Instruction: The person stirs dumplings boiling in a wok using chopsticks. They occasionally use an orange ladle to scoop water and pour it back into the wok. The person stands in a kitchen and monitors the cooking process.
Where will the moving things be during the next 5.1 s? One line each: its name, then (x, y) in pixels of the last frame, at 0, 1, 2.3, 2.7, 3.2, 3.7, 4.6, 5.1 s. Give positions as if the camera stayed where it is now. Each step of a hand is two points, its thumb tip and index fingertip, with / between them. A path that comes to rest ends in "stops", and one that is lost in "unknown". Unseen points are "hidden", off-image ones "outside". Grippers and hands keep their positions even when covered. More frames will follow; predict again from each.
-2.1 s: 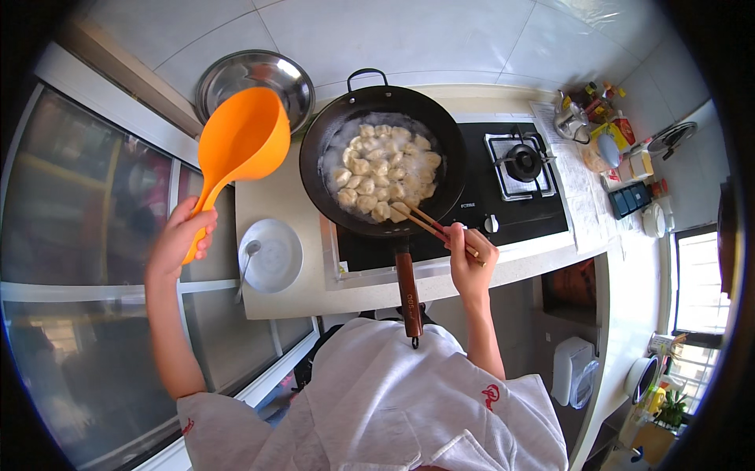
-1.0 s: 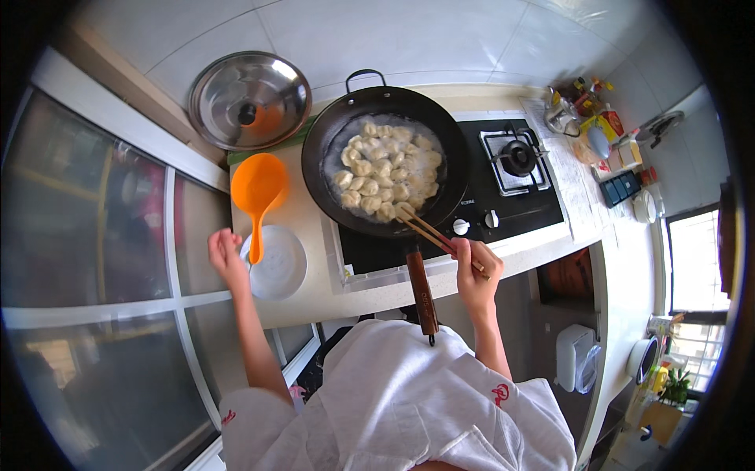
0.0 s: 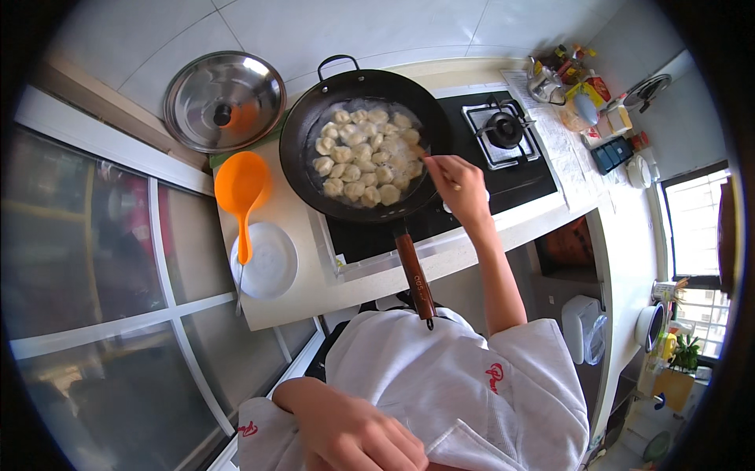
pair of wooden chopsticks: (436, 168) (445, 214) (455, 226) stops
left hand: outside (315, 292)/(314, 306) stops
right hand: (430, 165)/(435, 167) (456, 215)/(455, 220) (471, 225)/(469, 232) (469, 225)/(468, 233) stops

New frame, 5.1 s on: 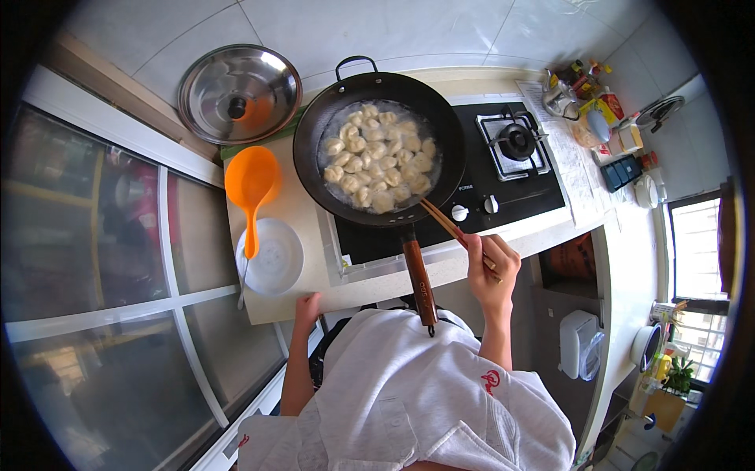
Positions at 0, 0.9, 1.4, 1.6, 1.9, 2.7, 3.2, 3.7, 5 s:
pair of wooden chopsticks: (458, 233) (457, 234) (452, 236) (443, 236) (458, 207) (477, 182) (480, 179) (476, 187) (478, 202)
left hand: (317, 292)/(318, 304) (318, 293)/(318, 306) (322, 319)/(327, 328) (315, 318)/(327, 321) (328, 296)/(317, 292) (335, 321)/(329, 316) (337, 322)/(332, 316) (337, 319)/(331, 314) (340, 316)/(330, 308)
right hand: (473, 234)/(471, 245) (471, 235)/(469, 242) (459, 237)/(459, 238) (451, 231)/(451, 236) (468, 185)/(464, 205) (483, 164)/(486, 172) (488, 164)/(489, 172) (486, 173)/(486, 183) (516, 192)/(500, 198)

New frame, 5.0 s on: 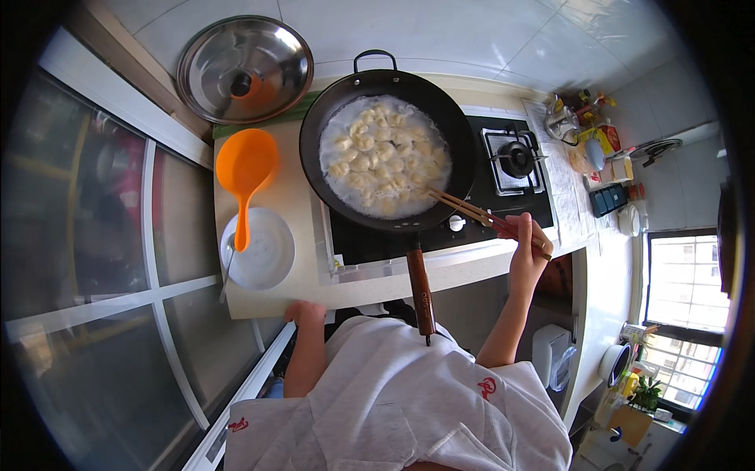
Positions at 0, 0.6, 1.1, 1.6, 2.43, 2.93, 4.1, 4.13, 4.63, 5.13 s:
orange plastic ladle: (247, 172) (247, 172) (247, 172) (247, 172) (247, 172) (247, 172) (247, 172) (247, 172) (243, 169) (219, 183)
pair of wooden chopsticks: (487, 219) (492, 221) (493, 222) (489, 224) (488, 224) (489, 222) (524, 229) (529, 232) (540, 249) (550, 270)
left hand: (320, 314)/(309, 304) (320, 313)/(309, 306) (319, 316)/(311, 308) (316, 312)/(307, 304) (319, 313)/(308, 309) (318, 318)/(309, 311) (280, 292)/(286, 299) (274, 287)/(280, 293) (246, 211)/(235, 204) (210, 225)/(218, 232)
right hand: (526, 214)/(508, 217) (527, 215)/(508, 221) (528, 216)/(510, 223) (521, 217)/(505, 222) (520, 216)/(504, 223) (520, 215)/(504, 222) (570, 242)/(548, 240) (573, 245)/(550, 242) (581, 266)/(560, 261) (585, 288)/(566, 282)

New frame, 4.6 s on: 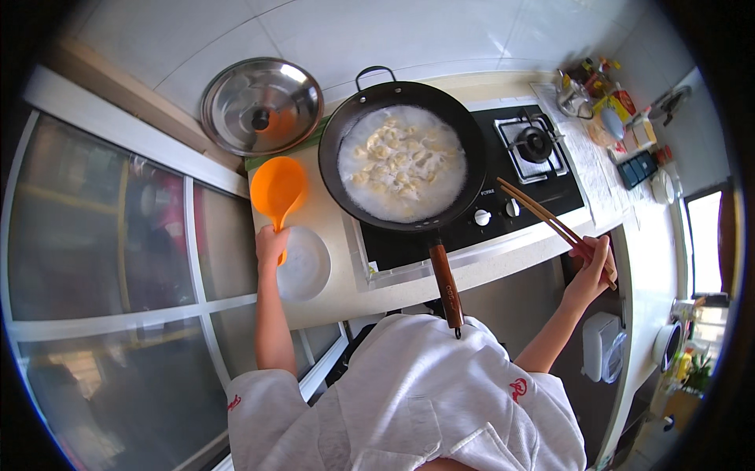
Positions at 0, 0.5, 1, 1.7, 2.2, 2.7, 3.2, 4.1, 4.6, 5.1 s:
orange plastic ladle: (278, 193) (260, 205) (272, 133) (355, 129) (363, 131) (364, 125) (360, 112) (261, 136) (274, 181) (288, 184)
pair of wooden chopsticks: (560, 228) (575, 249) (568, 238) (586, 257) (584, 256) (585, 256) (585, 257) (587, 258) (543, 257) (525, 228)
left hand: (286, 230)/(276, 226) (252, 244)/(260, 249) (242, 197)/(253, 203) (319, 180)/(310, 186) (325, 181)/(317, 186) (327, 174)/(315, 181) (321, 162)/(305, 175) (232, 184)/(234, 188) (270, 208)/(269, 214) (296, 220)/(293, 224)
right hand: (604, 239)/(584, 238) (614, 263)/(595, 260) (607, 247)/(588, 244) (622, 272)/(604, 266) (619, 272)/(602, 265) (618, 272)/(603, 266) (619, 272)/(604, 265) (621, 275)/(603, 267) (511, 228)/(511, 221) (480, 218)/(484, 220)

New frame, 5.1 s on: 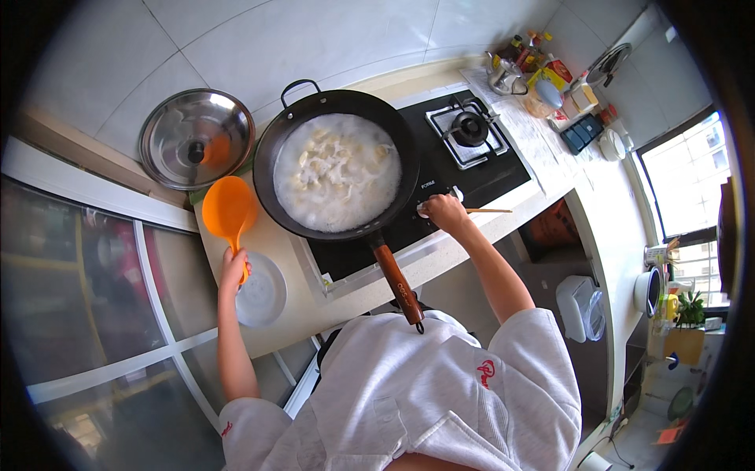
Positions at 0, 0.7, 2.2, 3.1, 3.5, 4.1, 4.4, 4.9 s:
left hand: (245, 247)/(242, 252) (247, 248)/(245, 251) (253, 242)/(248, 249) (253, 241)/(250, 246) (218, 251)/(222, 253) (248, 273)/(255, 278) (326, 294)/(321, 308) (323, 320)/(323, 333)
right hand: (424, 210)/(429, 211) (422, 210)/(428, 210) (442, 310)/(449, 312) (440, 307)/(448, 311) (446, 310)/(453, 315) (452, 313)/(458, 319) (446, 312)/(452, 317) (450, 301)/(454, 310)

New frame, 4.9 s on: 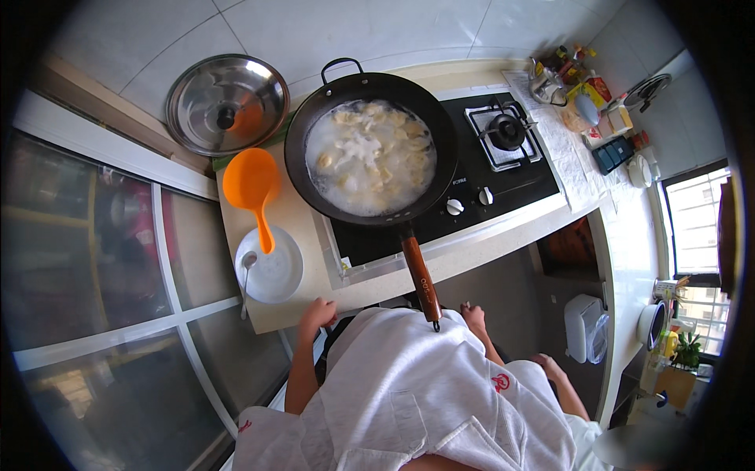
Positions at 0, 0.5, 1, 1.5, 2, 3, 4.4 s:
pair of wooden chopsticks: hidden (529, 277) (443, 202) (418, 202) (389, 149) (468, 201) (462, 155)
left hand: (334, 303)/(333, 317) (306, 313)/(317, 314) (330, 307)/(320, 298) (321, 329)/(314, 326) stops
right hand: (462, 301)/(464, 311) (575, 313)/(551, 295) (464, 211)/(459, 207) (422, 211)/(429, 207) (388, 151)/(397, 151) (477, 196)/(481, 203) (470, 149)/(477, 155)

